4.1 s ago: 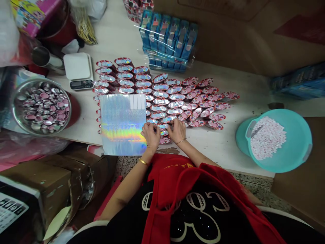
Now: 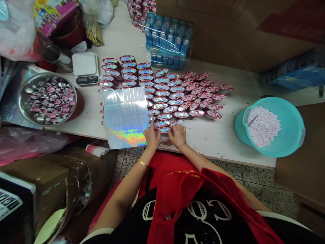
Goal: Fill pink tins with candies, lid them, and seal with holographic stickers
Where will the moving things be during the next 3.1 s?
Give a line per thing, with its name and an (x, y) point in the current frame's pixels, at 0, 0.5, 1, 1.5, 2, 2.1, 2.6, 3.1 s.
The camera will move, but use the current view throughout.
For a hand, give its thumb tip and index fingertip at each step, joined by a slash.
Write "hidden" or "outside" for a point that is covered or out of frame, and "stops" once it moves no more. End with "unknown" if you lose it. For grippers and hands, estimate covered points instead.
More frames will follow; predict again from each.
holographic sticker strip: (164, 130) (169, 122) hidden hidden hidden hidden hidden hidden
holographic sticker strip: hidden hidden (184, 118) (195, 112) (195, 112) (195, 112) (196, 116) (196, 116)
left hand: (159, 130)/(153, 119) (165, 125)/(162, 124) (182, 114)/(179, 116) (190, 111)/(189, 113) (191, 111)/(191, 112) (191, 111)/(190, 110) (123, 94)/(122, 88) (119, 94)/(118, 94)
right hand: (170, 130)/(171, 131) (177, 120)/(175, 121) (196, 109)/(189, 116) (203, 109)/(203, 113) (203, 110)/(203, 110) (204, 110)/(204, 107) (173, 102)/(173, 99) (120, 90)/(122, 93)

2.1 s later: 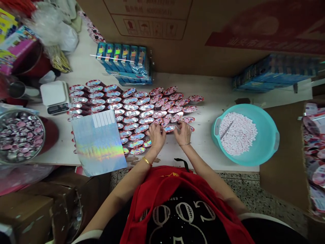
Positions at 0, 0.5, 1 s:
holographic sticker sheet: (99, 143) (99, 143) (97, 152)
left hand: (163, 130)/(162, 128) (91, 123)/(90, 116) (86, 124)/(86, 123)
right hand: (175, 127)/(177, 123) (138, 127)/(139, 123) (87, 120)/(91, 121)

